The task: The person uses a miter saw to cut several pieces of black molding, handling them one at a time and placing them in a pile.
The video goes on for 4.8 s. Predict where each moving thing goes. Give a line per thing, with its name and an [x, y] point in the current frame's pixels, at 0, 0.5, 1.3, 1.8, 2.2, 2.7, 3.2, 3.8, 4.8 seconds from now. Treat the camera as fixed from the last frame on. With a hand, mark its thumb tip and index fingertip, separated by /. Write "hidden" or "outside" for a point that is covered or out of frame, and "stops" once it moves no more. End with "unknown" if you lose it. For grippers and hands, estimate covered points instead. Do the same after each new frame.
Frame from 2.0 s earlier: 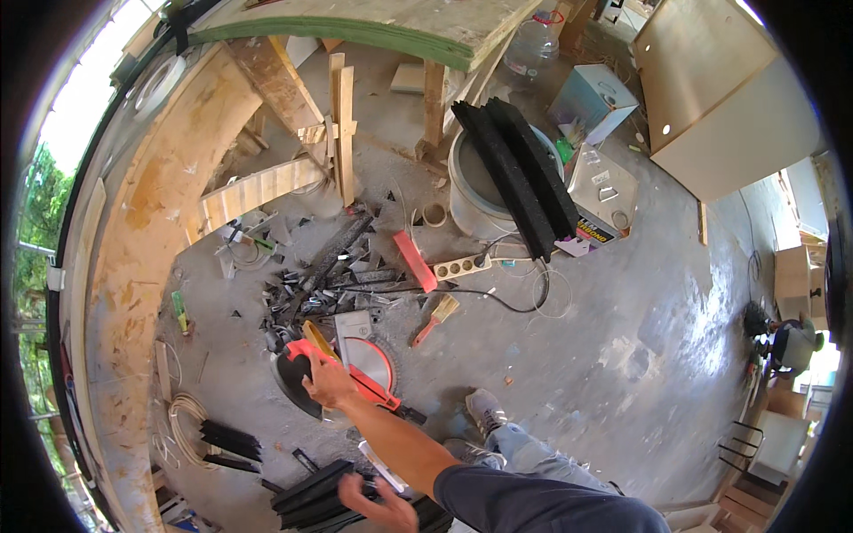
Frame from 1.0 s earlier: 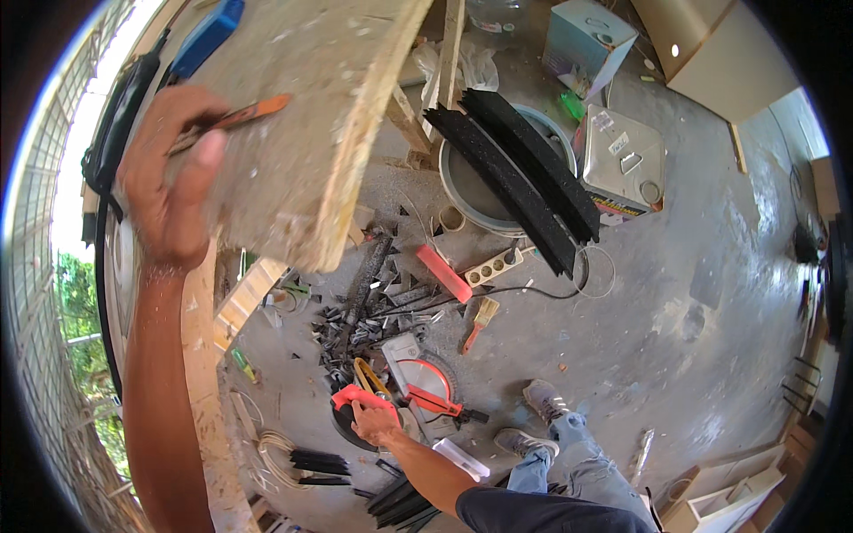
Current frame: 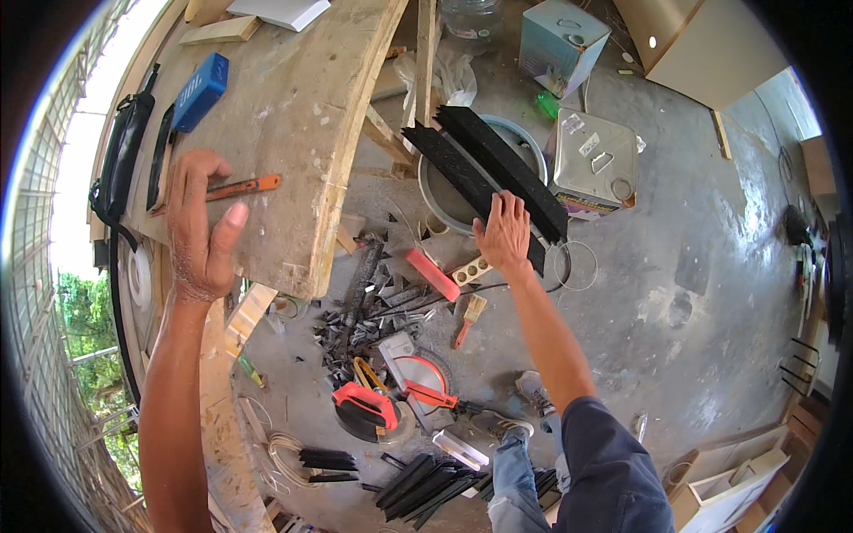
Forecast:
black molding strip: [477, 191] [475, 195] [509, 260] [497, 270] [490, 264] [490, 270] [488, 276] [487, 289] [488, 285]
right hand: [479, 221]/[497, 195] [481, 210]/[498, 189] [508, 320]/[533, 295] [496, 332]/[525, 308] [477, 342]/[508, 316] [470, 353]/[498, 327] [468, 359]/[493, 332] [467, 361]/[496, 341] [472, 354]/[502, 344]

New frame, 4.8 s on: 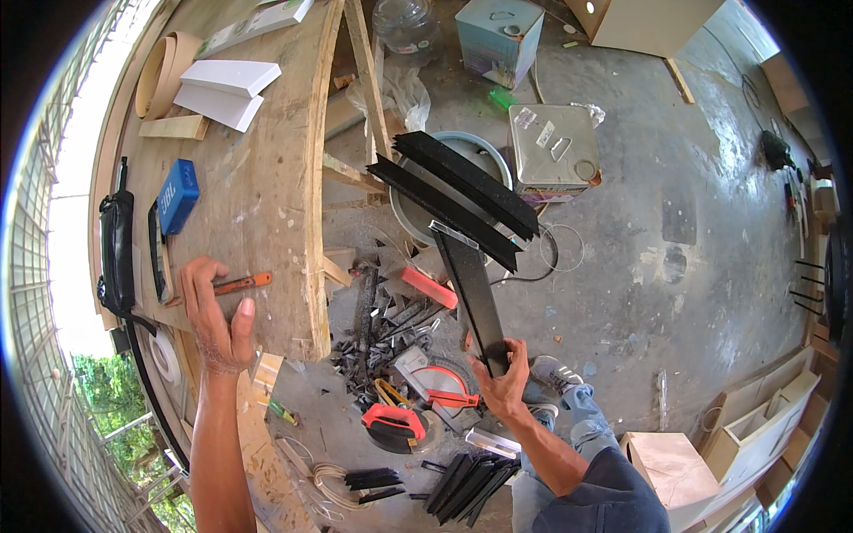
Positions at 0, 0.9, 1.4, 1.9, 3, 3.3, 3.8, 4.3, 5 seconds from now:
black molding strip: [473, 296] [475, 299] [462, 263] [438, 207] hidden hidden hidden hidden hidden
bundle of black molding strips: [446, 209] [446, 209] [446, 209] [446, 209] [467, 242] [480, 290] [480, 327] [474, 330] [446, 330]
right hand: [473, 359]/[498, 344] [478, 365]/[484, 340] [469, 326]/[488, 302] [437, 224]/[449, 204] [474, 300]/[466, 277] [486, 361]/[467, 325] [504, 399]/[467, 373] [502, 410]/[462, 379] [455, 397]/[454, 353]

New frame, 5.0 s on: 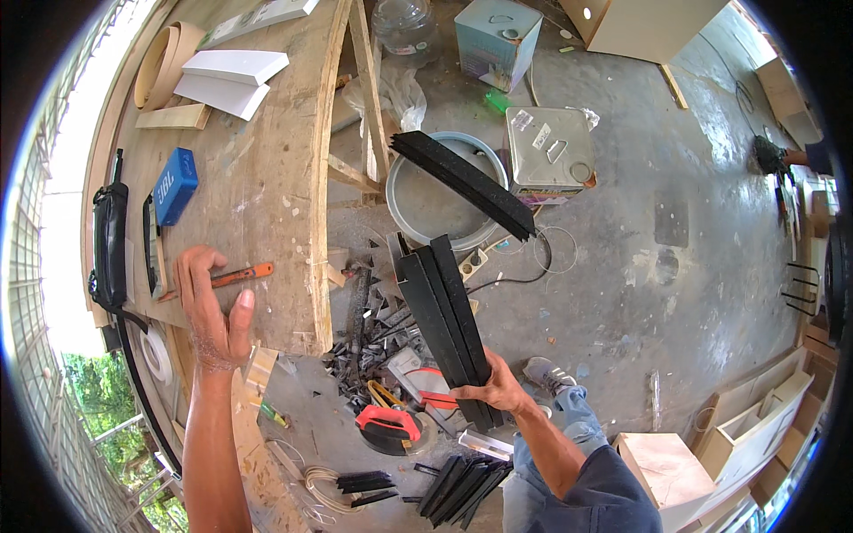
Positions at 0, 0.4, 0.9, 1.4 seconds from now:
bundle of black molding strips: [446, 326] [444, 327] [459, 323] [444, 242]
right hand: [452, 396]/[451, 352] [453, 390]/[457, 350] [457, 366]/[477, 338] [453, 280]/[474, 258]

